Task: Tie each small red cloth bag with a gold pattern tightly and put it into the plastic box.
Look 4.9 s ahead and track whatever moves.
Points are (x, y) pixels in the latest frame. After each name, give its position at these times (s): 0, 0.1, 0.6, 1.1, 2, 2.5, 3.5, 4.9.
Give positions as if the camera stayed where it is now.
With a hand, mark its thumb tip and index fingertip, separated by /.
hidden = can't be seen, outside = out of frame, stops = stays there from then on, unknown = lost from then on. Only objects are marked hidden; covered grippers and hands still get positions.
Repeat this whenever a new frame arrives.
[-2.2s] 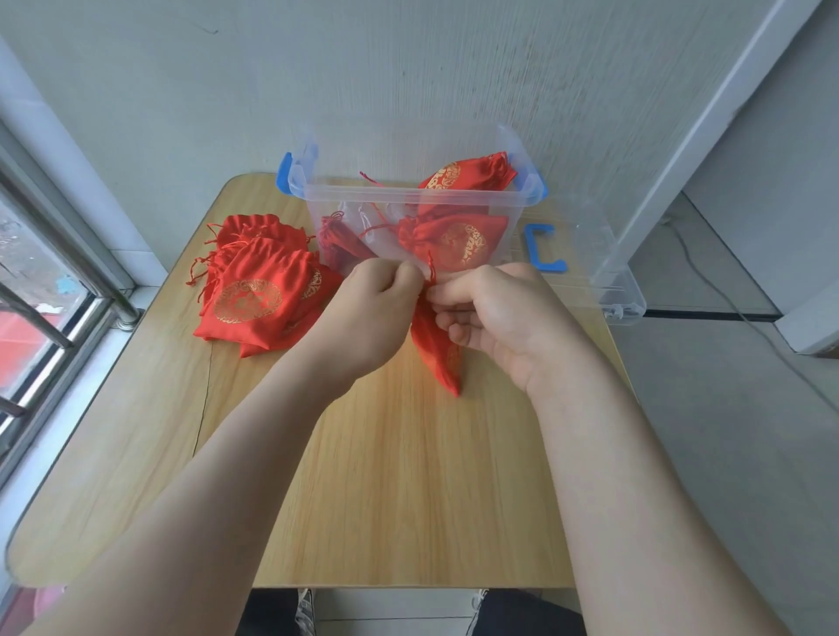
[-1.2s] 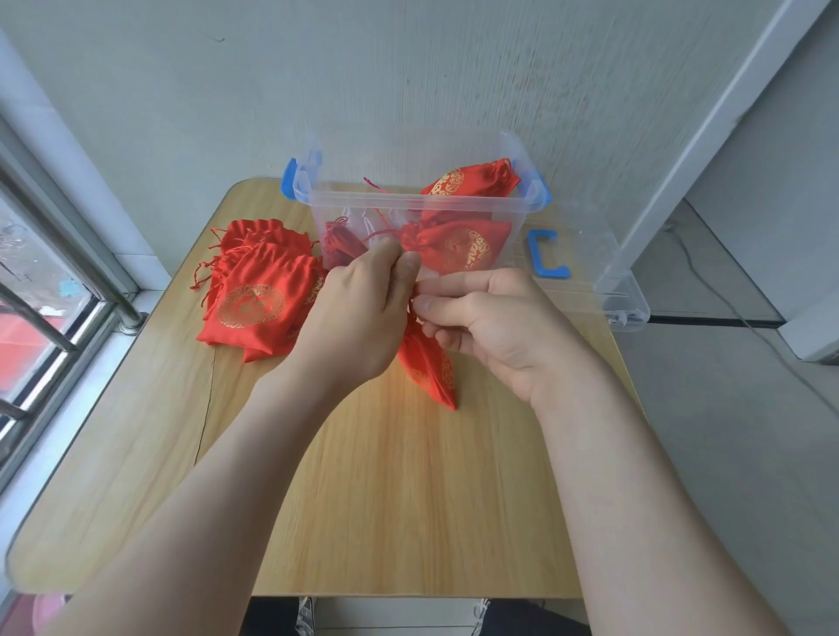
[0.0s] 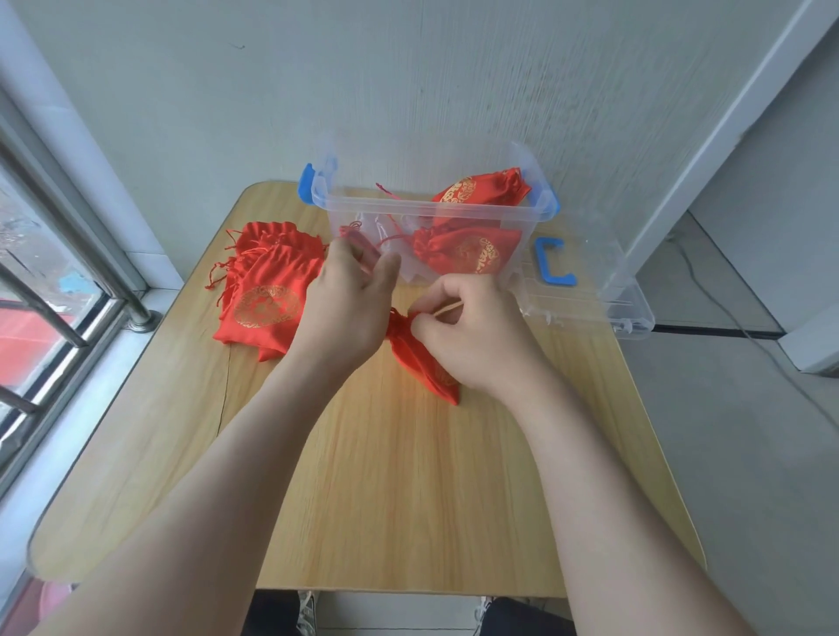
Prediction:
red drawstring bag with gold pattern: (419, 355) (419, 349) (391, 335) (395, 211) (357, 166) (364, 182) stops
red drawstring bag with gold pattern: (266, 303) (266, 303) (266, 303) (266, 303) (291, 275) (292, 280) (434, 315) (434, 308)
left hand: (391, 247)/(376, 268) (398, 258)/(392, 282) (349, 234)/(344, 278) (256, 214)/(275, 225) (293, 294)/(279, 293) (271, 312)/(253, 283) (419, 299)/(417, 307) (378, 249)/(411, 238)
right hand: (417, 317)/(412, 319) (417, 300)/(411, 299) (372, 314)/(374, 264) (389, 213)/(378, 216) (346, 167)/(349, 179) (346, 282)/(318, 277) (473, 291)/(463, 295) (500, 268)/(484, 263)

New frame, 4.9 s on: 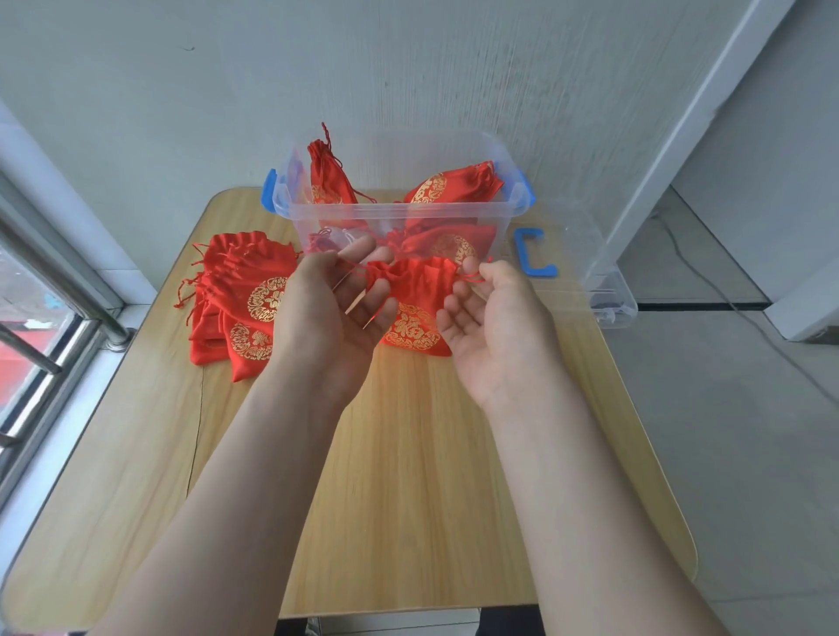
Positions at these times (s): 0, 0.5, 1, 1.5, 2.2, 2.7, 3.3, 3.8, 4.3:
red drawstring bag with gold pattern: (416, 307) (406, 320) (408, 378) (415, 369) (411, 352) (422, 348) (422, 353) (417, 354) (409, 349)
left hand: (345, 258)/(378, 244) (330, 277)/(350, 260) (394, 314)/(416, 330) (395, 325)/(416, 344) (414, 292)/(427, 298) (411, 293)/(416, 303) (413, 314)/(426, 324) (397, 305)/(409, 301) (387, 322)/(393, 313)
right hand: (472, 268)/(455, 265) (500, 321)/(480, 305) (443, 332)/(428, 332) (459, 338)/(459, 334) (424, 279)/(421, 285) (448, 261)/(444, 268) (419, 284)/(429, 279) (416, 297)/(413, 302) (428, 304)/(427, 331)

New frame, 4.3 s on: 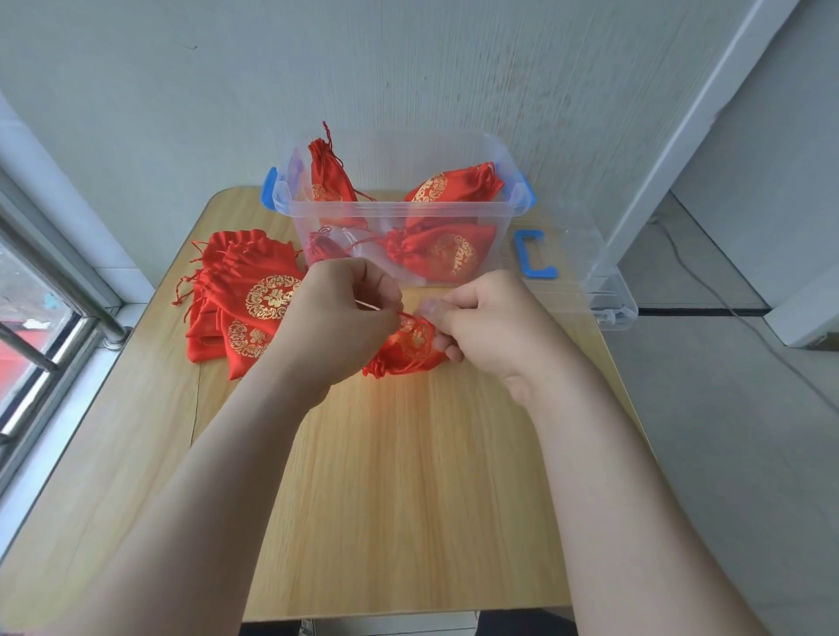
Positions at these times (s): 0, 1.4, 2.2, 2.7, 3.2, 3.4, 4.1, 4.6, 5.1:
red drawstring bag with gold pattern: (408, 346) (426, 343) (416, 349) (417, 342) (419, 339) (418, 339) (421, 346) (420, 364) (425, 356)
left hand: (386, 320)/(393, 311) (318, 362)/(321, 370) (384, 401)/(397, 389) (392, 358)/(404, 373) (400, 340)/(373, 366) (398, 336)/(365, 365) (408, 309)/(375, 337) (422, 321)/(405, 359) (412, 301)/(408, 338)
right hand: (428, 303)/(426, 330) (511, 366)/(509, 324) (435, 409)/(432, 379) (444, 366)/(437, 376) (423, 348)/(463, 368) (420, 349)/(467, 367) (416, 352)/(405, 338) (427, 339)/(422, 347) (414, 319)/(415, 327)

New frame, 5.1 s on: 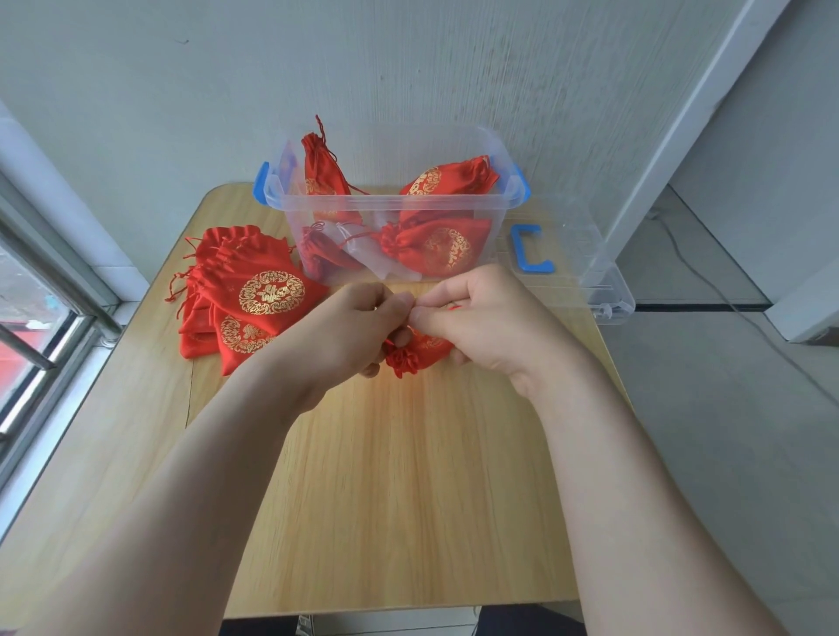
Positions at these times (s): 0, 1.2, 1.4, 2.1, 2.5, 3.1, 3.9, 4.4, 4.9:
red drawstring bag with gold pattern: (418, 350) (422, 366) (422, 369) (403, 343) (405, 344) (400, 316) (433, 334) (436, 343) (431, 340)
left hand: (406, 294)/(401, 332) (412, 365)/(415, 372) (419, 365)/(422, 373) (396, 319)/(400, 334) (390, 322)/(395, 334) (395, 308)/(391, 292) (405, 293)/(418, 285) (408, 305)/(401, 309) (417, 308)/(407, 300)
right hand: (408, 313)/(409, 321) (427, 299)/(411, 304) (426, 292)/(419, 293) (403, 330)/(390, 306) (406, 313)/(382, 316) (426, 307)/(405, 320) (429, 301)/(429, 295) (418, 312)/(411, 307) (426, 307)/(421, 308)

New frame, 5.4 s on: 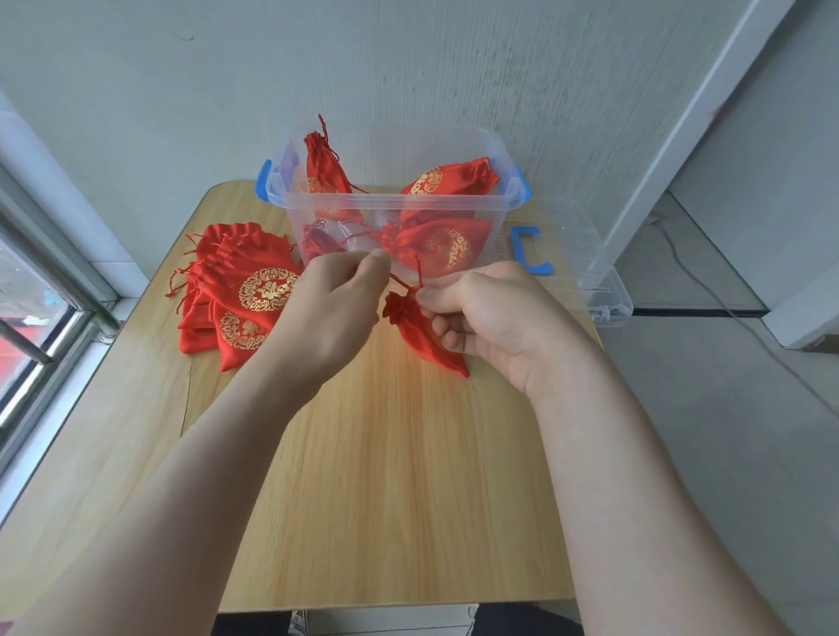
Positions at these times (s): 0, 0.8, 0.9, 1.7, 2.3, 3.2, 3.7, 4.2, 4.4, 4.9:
red drawstring bag with gold pattern: (422, 334) (413, 342) (410, 344) (394, 325) (395, 299) (298, 162) (310, 180) stops
red drawstring bag with gold pattern: (262, 286) (262, 286) (262, 286) (262, 286) (262, 286) (262, 286) (258, 279) (360, 275) (406, 296) (425, 295)
left hand: (378, 251)/(373, 304) (383, 256)/(378, 292) (380, 257)/(376, 293) (371, 240)/(388, 284) (304, 259)/(323, 251) (283, 333)/(263, 305) (261, 310)/(257, 310) (319, 260)/(314, 296) (359, 265)/(374, 297) (382, 253)/(407, 278)
right hand: (421, 308)/(418, 307) (405, 333)/(403, 308) (403, 340)/(403, 313) (405, 337)/(382, 314) (405, 258)/(447, 235) (285, 180)/(294, 196) (307, 231)/(287, 237) (407, 290)/(392, 295) (448, 273)/(415, 293) (441, 297)/(432, 269)

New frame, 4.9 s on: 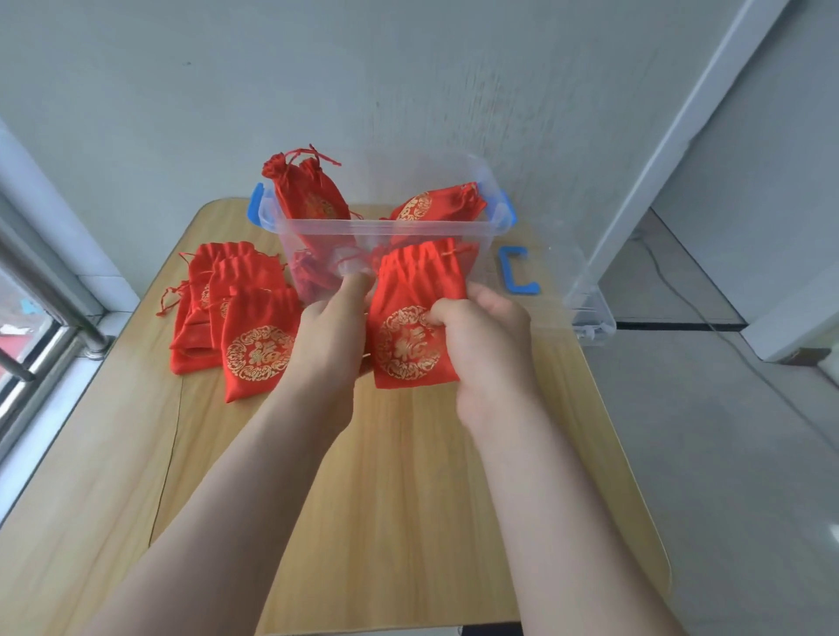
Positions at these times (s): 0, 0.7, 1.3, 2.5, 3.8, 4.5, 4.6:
red drawstring bag with gold pattern: (416, 317) (415, 327) (396, 307) (381, 307) (382, 307) (397, 319) (399, 334)
left hand: (374, 278)/(398, 302) (377, 237)/(413, 269) (350, 257)/(370, 260) (312, 251)/(341, 254) (313, 251)/(333, 259) (297, 276)/(319, 280) (297, 276)/(321, 285)
right hand: (431, 320)/(422, 293) (448, 295)/(430, 302) (435, 282)/(423, 295) (429, 297)/(426, 292) (439, 279)/(432, 277) (469, 278)/(459, 278) (459, 288)/(452, 293)

